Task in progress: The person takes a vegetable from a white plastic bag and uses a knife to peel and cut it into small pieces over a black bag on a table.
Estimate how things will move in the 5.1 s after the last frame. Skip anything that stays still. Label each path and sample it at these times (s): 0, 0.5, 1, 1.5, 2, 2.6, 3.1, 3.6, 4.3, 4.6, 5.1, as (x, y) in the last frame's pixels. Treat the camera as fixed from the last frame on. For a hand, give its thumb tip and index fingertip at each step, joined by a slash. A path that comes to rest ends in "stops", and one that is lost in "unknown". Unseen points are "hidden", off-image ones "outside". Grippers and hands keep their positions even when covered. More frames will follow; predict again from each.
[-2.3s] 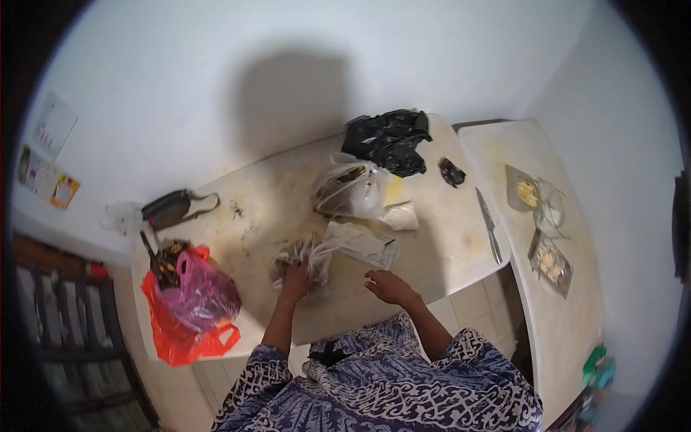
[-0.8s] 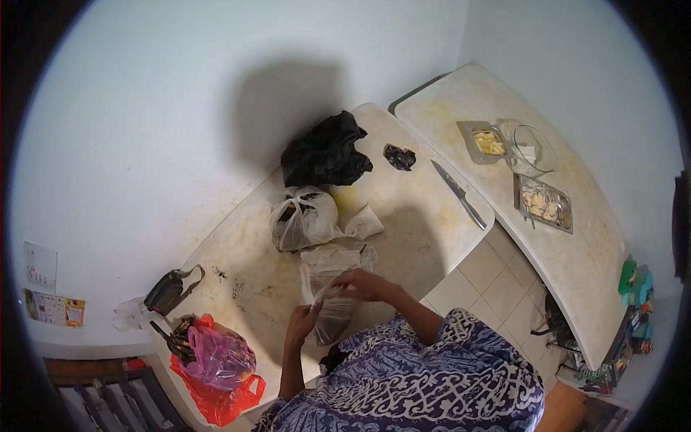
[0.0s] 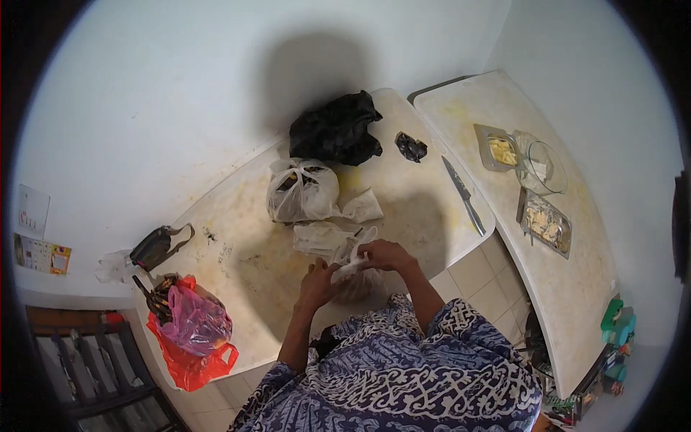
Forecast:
translucent white plastic bag of cassava roots: (354, 274) (351, 274) (363, 273) (358, 257) (365, 269) (362, 262) (361, 272) (367, 280) stops
brown cassava root: hidden hidden hidden hidden hidden (360, 266) (359, 268) (353, 258) (335, 256) (353, 252) (353, 258)
left hand: (345, 278)/(338, 266) (322, 264)/(318, 256) (354, 282)/(347, 264) (348, 297)/(344, 289) (362, 294)/(361, 283) (370, 293)/(371, 278) (357, 273)/(352, 254) (362, 267)/(355, 243) (326, 248)/(343, 248) (348, 252)/(351, 245) (360, 266)/(354, 256)
right hand: (360, 265)/(363, 255) (381, 245)/(383, 240) (378, 253)/(371, 238) (408, 213)/(410, 210) (391, 260)/(393, 251) (361, 256)/(361, 247) (357, 266)/(354, 254) (359, 251)/(360, 233) (405, 207)/(386, 219) (375, 221)/(364, 228) (368, 235)/(366, 234)

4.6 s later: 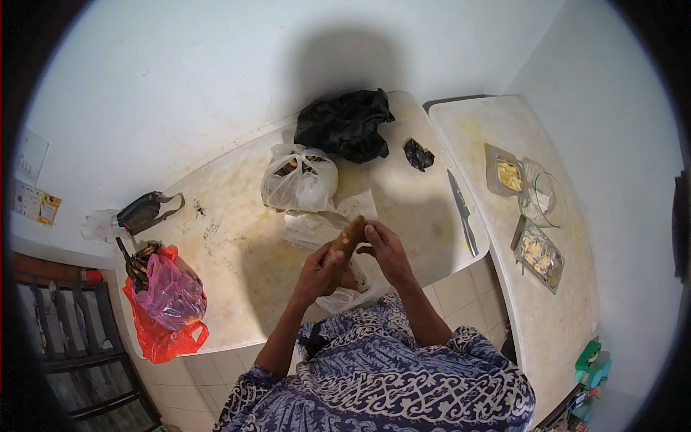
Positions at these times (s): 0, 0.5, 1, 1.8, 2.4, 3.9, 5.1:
translucent white plastic bag of cassava roots: (354, 283) (354, 283) (335, 275) (252, 269) stops
brown cassava root: (342, 251) (341, 257) (308, 252) (293, 265) (311, 272) (289, 278) (319, 260)
large black plastic bag: (344, 124) (344, 124) (344, 124) (344, 124) (344, 124) (348, 243) (339, 252)
left hand: (337, 250)/(341, 243) (347, 266)/(343, 255) (293, 240)/(319, 242) (297, 258)/(302, 255) (319, 272)/(313, 269) (297, 269)/(295, 269) (324, 267)/(309, 254)
right hand: (370, 223)/(358, 228) (360, 236)/(358, 235) (344, 296)/(338, 270) (336, 280)/(333, 265) (370, 213)/(369, 202) (381, 294)/(386, 284) (346, 254)/(341, 238)

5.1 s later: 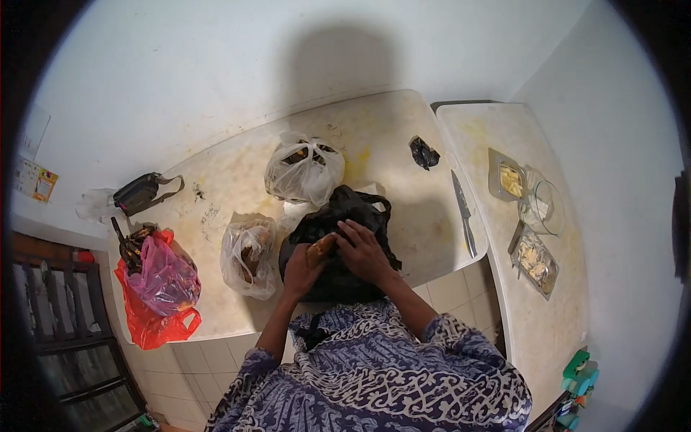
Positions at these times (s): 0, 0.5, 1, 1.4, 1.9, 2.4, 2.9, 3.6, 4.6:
brown cassava root: (318, 252) (310, 265) (301, 260) (310, 263) (325, 252) (327, 258) (328, 258) (324, 252) (322, 250)
large kitchen knife: (464, 212) (464, 212) (459, 210) (447, 217) (341, 255) (346, 257) (350, 252) (344, 253) (344, 197)
left hand: (323, 259)/(309, 245) (314, 274)/(303, 260) (315, 264)/(305, 259) (323, 274)/(305, 263) (325, 268)/(315, 256) (325, 272)/(316, 259) (331, 273)/(323, 257) (326, 265)/(317, 248) (334, 261)/(323, 239)
right hand: (346, 247)/(343, 230) (359, 235)/(357, 228) (456, 236)/(469, 225) (434, 242)/(442, 239) (360, 284)/(364, 274) (366, 287)/(373, 281) (370, 276)/(373, 282) (364, 281)/(372, 276) (335, 245)/(348, 231)

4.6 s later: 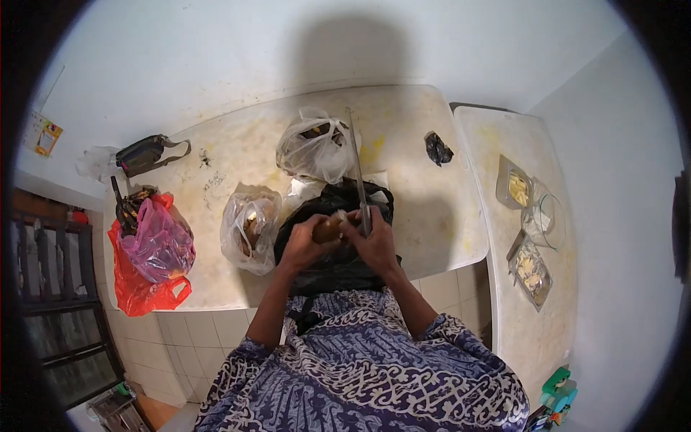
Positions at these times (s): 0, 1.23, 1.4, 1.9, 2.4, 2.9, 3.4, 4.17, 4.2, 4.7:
brown cassava root: (326, 231) (326, 246) (326, 254) (323, 242) (321, 236) (324, 236) (326, 243) (323, 240) (322, 240) (329, 238)
large kitchen knife: (360, 178) (337, 236) (340, 243) (352, 222) (339, 231) (335, 235) (334, 236) (340, 223) (341, 223) (344, 234)
left hand: (336, 244)/(328, 220) (325, 256)/(318, 246) (319, 265)/(315, 250) (328, 255)/(324, 235) (326, 250)/(314, 239) (328, 248)/(315, 240) (328, 256)/(314, 247) (327, 252)/(313, 236) (327, 252)/(313, 237) (332, 252)/(324, 241)
right hand: (341, 226)/(355, 215) (357, 264)/(366, 259) (368, 263)/(376, 258) (363, 254)/(371, 254) (352, 256)/(360, 254) (352, 260)/(360, 257) (353, 262)/(361, 259) (355, 251)/(363, 247) (353, 250)/(361, 247) (359, 263)/(367, 261)

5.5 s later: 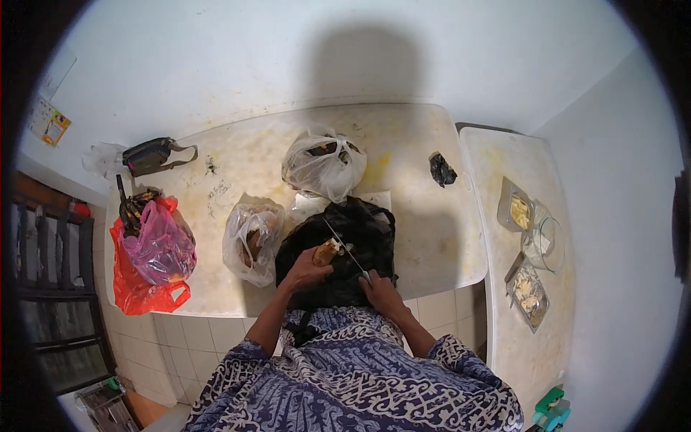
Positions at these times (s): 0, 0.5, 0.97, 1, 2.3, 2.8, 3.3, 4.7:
large kitchen knife: (347, 251) (340, 244) (347, 243) (342, 246) (350, 230) (333, 234) (382, 220) (346, 239)
left hand: (331, 268)/(329, 256) (333, 268)/(330, 265) (331, 266)/(327, 268) (331, 266)/(328, 268) (321, 239)/(324, 242) (328, 260)/(322, 254) (328, 266)/(317, 258) (330, 268)/(321, 257)
right hand: (361, 279)/(370, 277) (354, 275)/(362, 274) (355, 272)/(364, 270) (354, 274)/(363, 272) (348, 262)/(357, 264) (349, 271)/(355, 267) (363, 266)/(367, 262) (354, 269)/(362, 267)

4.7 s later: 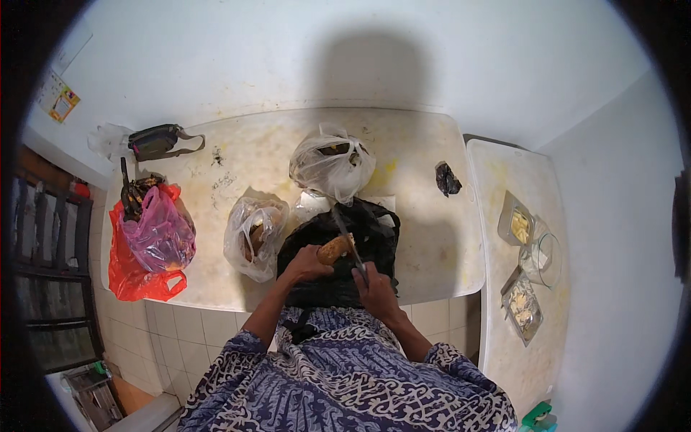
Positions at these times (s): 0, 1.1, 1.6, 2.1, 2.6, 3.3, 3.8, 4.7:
large kitchen knife: (350, 241) (345, 250) (343, 249) (346, 250) (351, 250) (347, 242) (342, 250) (381, 225)
right hand: (356, 271)/(364, 270) (358, 278)/(366, 277) (357, 283)/(365, 282) (362, 284)/(371, 282) (359, 278)/(367, 277) (359, 277)/(368, 277) (357, 282)/(365, 280) (364, 268)/(370, 267)

